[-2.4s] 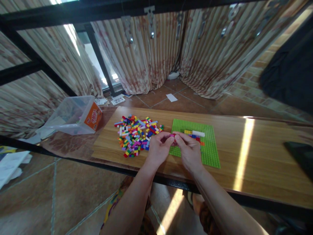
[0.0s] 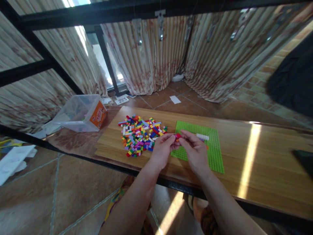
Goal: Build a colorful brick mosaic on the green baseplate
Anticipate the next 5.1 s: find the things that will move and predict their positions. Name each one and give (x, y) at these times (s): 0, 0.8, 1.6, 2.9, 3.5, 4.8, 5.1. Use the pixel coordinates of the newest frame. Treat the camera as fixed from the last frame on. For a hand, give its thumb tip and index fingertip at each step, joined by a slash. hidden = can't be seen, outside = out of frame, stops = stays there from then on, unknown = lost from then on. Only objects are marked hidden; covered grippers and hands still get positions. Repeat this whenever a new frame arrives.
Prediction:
red brick: (178, 138) (179, 138) (178, 138) (207, 136) (200, 146) (194, 145) (196, 146)
small magenta brick: (177, 136) (176, 142) (176, 141) hidden hidden hidden hidden
left hand: (178, 136)/(178, 138) (178, 136)/(176, 139) (179, 136)/(176, 137) (182, 147)/(183, 144) (168, 136)/(169, 137) (188, 149)/(189, 145) (187, 147)/(189, 143)
right hand: (180, 139)/(180, 132) (181, 142)/(178, 135) (178, 138)/(177, 135) (203, 139)/(202, 134) (200, 148)/(197, 146) (193, 147)/(191, 150) (202, 144)/(199, 144)

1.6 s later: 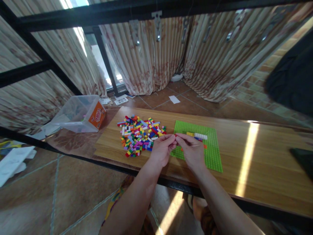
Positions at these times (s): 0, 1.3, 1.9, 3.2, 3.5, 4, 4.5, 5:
red brick: (176, 138) (203, 135) (197, 145) (191, 144) stops
left hand: (177, 135)/(175, 137) (180, 147)/(182, 143) (166, 135)/(168, 136) (186, 148)/(188, 144) (185, 147)/(187, 143) (185, 143)/(185, 141) stops
right hand: (176, 137)/(175, 134) (201, 138)/(200, 134) (198, 147)/(195, 145) (191, 146)/(189, 150) (200, 143)/(197, 143) (197, 143)/(202, 141) (195, 144)/(200, 140) (196, 144)/(199, 140)

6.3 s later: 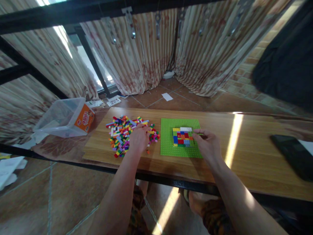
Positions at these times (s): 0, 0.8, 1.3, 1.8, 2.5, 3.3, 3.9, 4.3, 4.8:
yellow brick: hidden (161, 128) (183, 141) (189, 136) (187, 141) (187, 141) (186, 145) stops
left hand: (148, 133)/(150, 131) (160, 130)/(159, 135) (181, 137)/(179, 137) (166, 135)/(166, 135) (161, 132)/(163, 134) (180, 142)/(181, 143) (163, 134)/(166, 134) (142, 138)/(146, 136) (156, 134)/(158, 134)
right hand: (193, 134)/(192, 132) (191, 132)/(190, 131) (182, 143)/(175, 139) (191, 138)/(185, 136) (188, 144)/(186, 143) (189, 143)/(188, 143) (190, 142)/(190, 142) (190, 140)/(190, 141) (192, 138)/(191, 139)

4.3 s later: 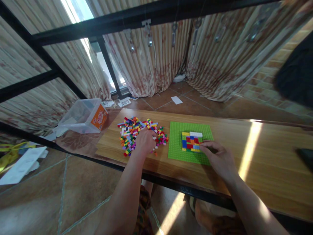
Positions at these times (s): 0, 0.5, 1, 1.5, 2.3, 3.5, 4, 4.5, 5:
long white brick: hidden (167, 134) (190, 147) (191, 147) (189, 148) (191, 147) (188, 154) stops
left hand: (151, 140)/(155, 137) (165, 137)/(167, 136) (187, 148)/(190, 151) (188, 149)/(189, 150) (183, 147)/(185, 144) (183, 145)/(185, 142) (178, 146)/(181, 146) (185, 149)/(188, 143) (157, 130)/(159, 128)
right hand: (200, 146)/(200, 146) (203, 144)/(201, 145) (203, 144)/(200, 145) (200, 144)/(199, 145) (191, 145)/(197, 140) (195, 144)/(197, 139) (205, 140)/(204, 137) (200, 139)/(199, 139) (200, 141)/(199, 140)

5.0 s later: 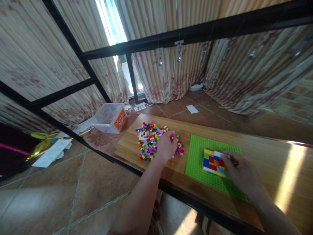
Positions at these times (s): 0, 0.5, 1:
left hand: (175, 138)/(176, 136) (149, 130)/(149, 124) (158, 126)/(157, 123)

